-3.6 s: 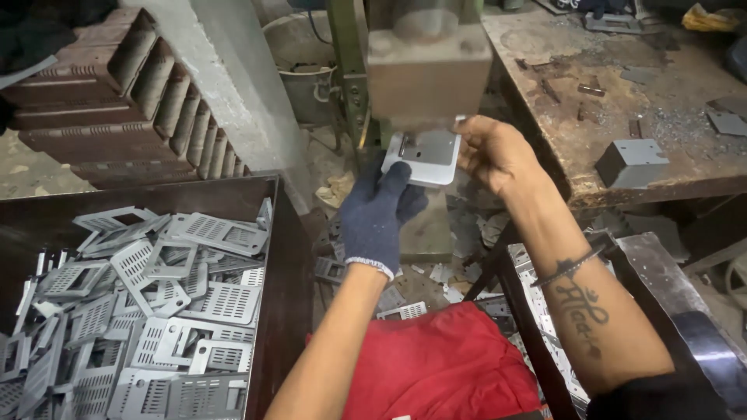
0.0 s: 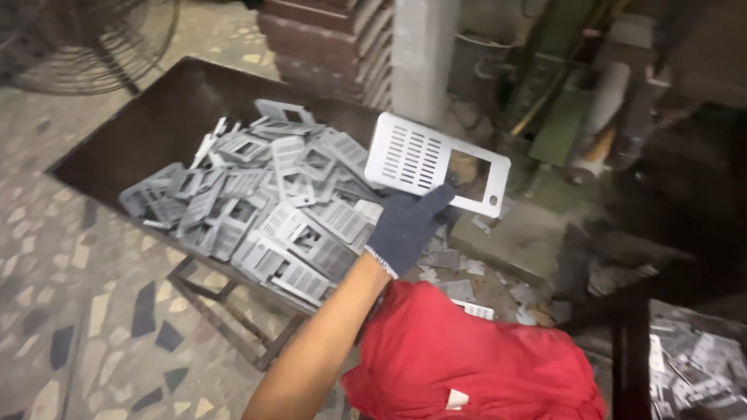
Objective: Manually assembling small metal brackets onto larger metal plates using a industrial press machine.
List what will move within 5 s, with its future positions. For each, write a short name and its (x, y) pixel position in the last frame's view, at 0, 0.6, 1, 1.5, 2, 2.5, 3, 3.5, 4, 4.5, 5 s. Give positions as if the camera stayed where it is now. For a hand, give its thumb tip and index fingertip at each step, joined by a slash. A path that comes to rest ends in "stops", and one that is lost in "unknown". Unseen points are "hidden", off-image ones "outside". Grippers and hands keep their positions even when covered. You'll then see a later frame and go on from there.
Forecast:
grey vented metal plate: (438, 166) (502, 210) (536, 240) (573, 263) (583, 263) (564, 234) (576, 226) (578, 217) (605, 155) (620, 131) (623, 117)
small metal hinge bracket: hidden hidden outside (595, 289) (600, 295) (587, 264) (601, 260) (604, 252) (634, 186) (646, 157) (646, 141)
left hand: (446, 188)/(453, 177) (497, 238)/(504, 222) (525, 266)/(534, 244) (566, 302)/(568, 284) (570, 300)/(574, 285) (551, 266)/(557, 245) (558, 253)/(568, 233) (553, 246)/(562, 229) (574, 184)/(581, 181) (594, 147)/(597, 140) (604, 125)/(608, 129)

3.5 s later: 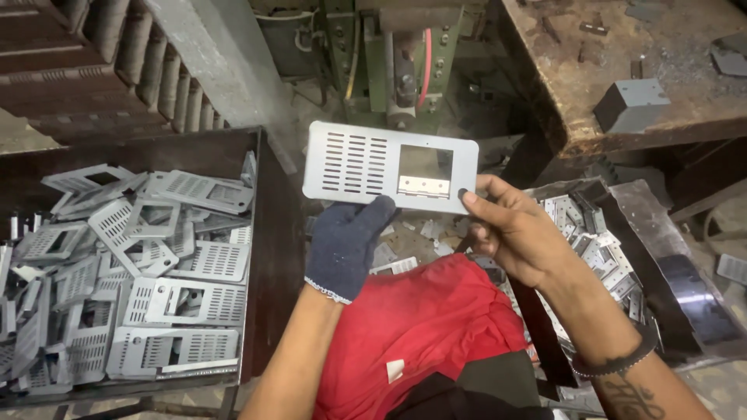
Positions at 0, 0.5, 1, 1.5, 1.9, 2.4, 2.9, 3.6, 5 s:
grey vented metal plate: (391, 167) (381, 103) (387, 74) (389, 59) (388, 71) (395, 64) (402, 71) (380, 69) hidden
small metal hinge bracket: (424, 187) (415, 120) (417, 89) (416, 72) (420, 78) (420, 76) (432, 79) hidden hidden
small grey square metal flap: (641, 92) (641, 92) (641, 92) (641, 92) (641, 92) (641, 92) (641, 92) (641, 92) (660, 98)
left hand: (383, 203)/(385, 182) (370, 141)/(378, 134) (373, 98)/(377, 89) (376, 73)/(384, 73) (373, 74)/(385, 74) (347, 74)/(351, 73) (353, 69)/(365, 88) (326, 65)/(338, 71) unknown
right hand: (469, 197)/(464, 193) (466, 135)/(466, 132) (469, 95)/(466, 93) (464, 75)/(463, 74) (462, 75)/(463, 76) (468, 75)/(467, 76) (481, 80)/(480, 83) (452, 77)/(448, 83) (638, 107)/(694, 95)

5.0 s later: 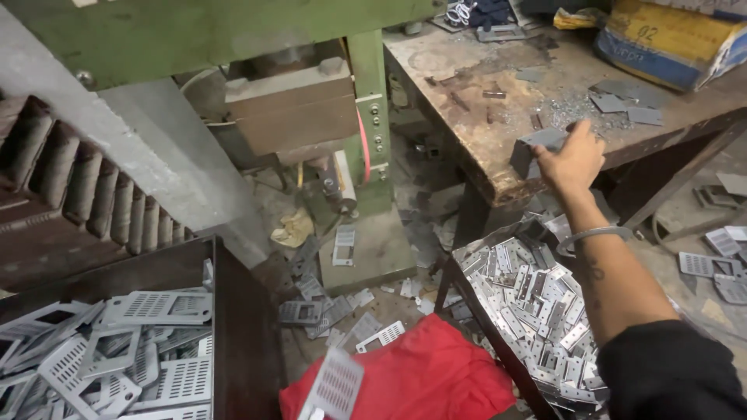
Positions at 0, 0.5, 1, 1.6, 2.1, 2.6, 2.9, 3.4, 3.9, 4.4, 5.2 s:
grey vented metal plate: hidden (358, 253) (364, 252) (372, 250) (369, 251) (369, 251) (378, 247) (382, 243) (342, 187) (335, 179) (339, 171)
small metal hinge bracket: hidden (341, 267) (341, 266) (349, 268) (346, 267) (347, 267) (353, 264) (356, 260) (314, 192) (305, 190) hidden
small grey square metal flap: (545, 140) (358, 265) (352, 280) (362, 281) (358, 280) (357, 280) (363, 279) (365, 276) (318, 214) (311, 202) (319, 190)
right hand: (532, 149)/(571, 133) (384, 282)/(405, 241) (378, 293)/(393, 240) (391, 248)/(394, 246) (388, 247)/(389, 245) (388, 248)/(390, 246) (397, 246)/(399, 242) (402, 241)/(406, 239) (366, 170)/(378, 176) (353, 160)/(366, 166) (359, 149)/(368, 156)

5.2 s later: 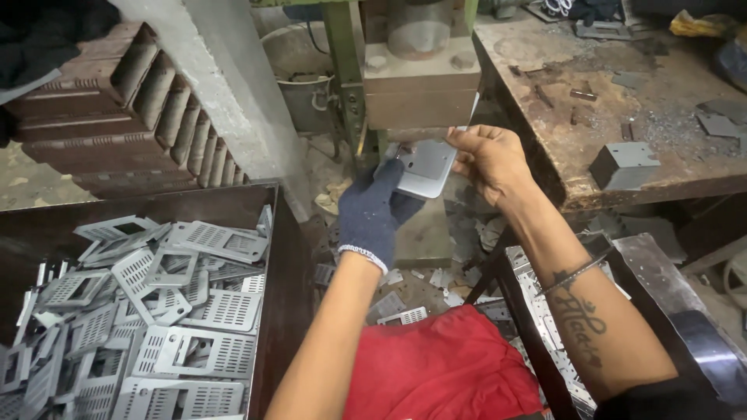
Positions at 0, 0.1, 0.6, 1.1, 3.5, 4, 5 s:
grey vented metal plate: hidden hidden hidden hidden (201, 276) (279, 259) (383, 248)
left hand: (393, 166)/(396, 159) (391, 170)/(389, 161) (392, 171)/(387, 158) (392, 168)/(391, 160) (205, 293)/(211, 272) (287, 287)/(284, 257) (389, 285)/(392, 271)

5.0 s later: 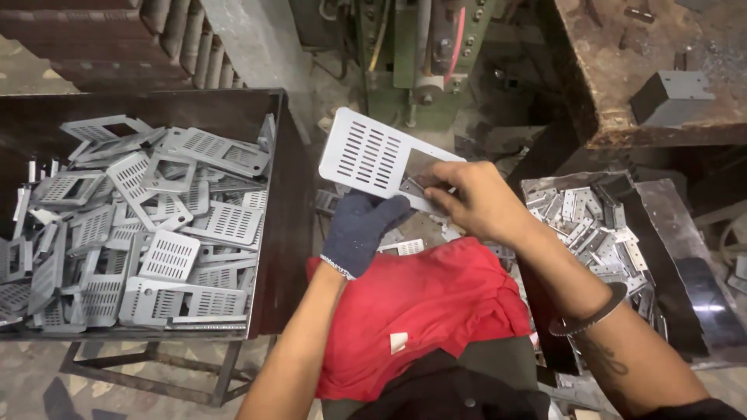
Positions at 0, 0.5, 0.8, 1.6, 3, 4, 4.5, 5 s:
grey vented metal plate: (394, 162) (378, 150) (383, 141) (393, 148) (415, 15) (418, 23) (426, 28) (422, 19)
small metal hinge bracket: (416, 187) (408, 171) (413, 157) (426, 162) (447, 25) (452, 30) stops
left hand: (397, 202)/(401, 188) (386, 183)/(383, 168) (385, 172)/(386, 158) (379, 181)/(384, 162) (394, 56)/(403, 50) (364, 34)/(374, 36) (369, 38)/(374, 37) (362, 36)/(364, 44)
right hand: (430, 196)/(422, 180) (438, 176)/(447, 153) (454, 173)/(447, 170) (473, 175)/(464, 162) (501, 38)/(500, 42) (500, 40)/(498, 42) (509, 40)/(508, 41) (507, 40)/(505, 45)

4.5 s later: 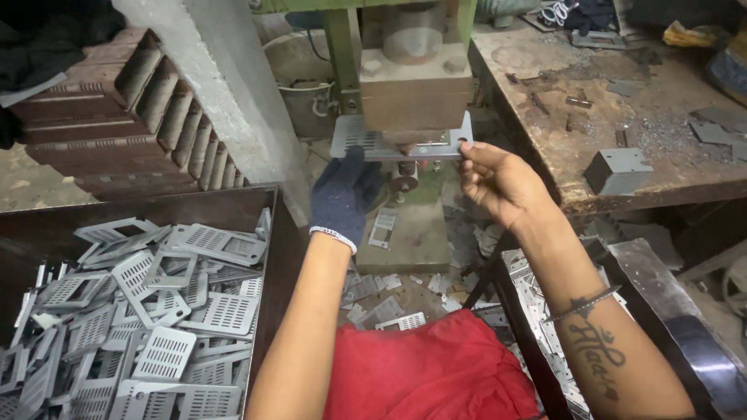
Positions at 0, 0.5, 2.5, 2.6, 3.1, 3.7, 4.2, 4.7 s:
grey vented metal plate: (399, 142) (396, 136) (392, 308) (415, 265) (444, 217) (445, 231) stops
small metal hinge bracket: (425, 144) (423, 140) (372, 312) (398, 273) (421, 228) (414, 239) stops
small grey square metal flap: (626, 161) (626, 161) (550, 160) (505, 190) (453, 235) (439, 252) stops
left hand: (353, 153)/(358, 151) (349, 150)/(351, 155) (364, 330)/(366, 313) (379, 305)/(380, 290) (412, 252)/(427, 243) (405, 260)/(414, 247) (402, 260)/(409, 245) (401, 264)/(408, 247)
right hand: (468, 147)/(467, 147) (466, 147)/(465, 150) (544, 183)/(583, 158) (501, 215)/(532, 181) (453, 256)/(482, 200) (467, 241)/(471, 236) (464, 243)/(468, 237) (463, 247)/(465, 241)

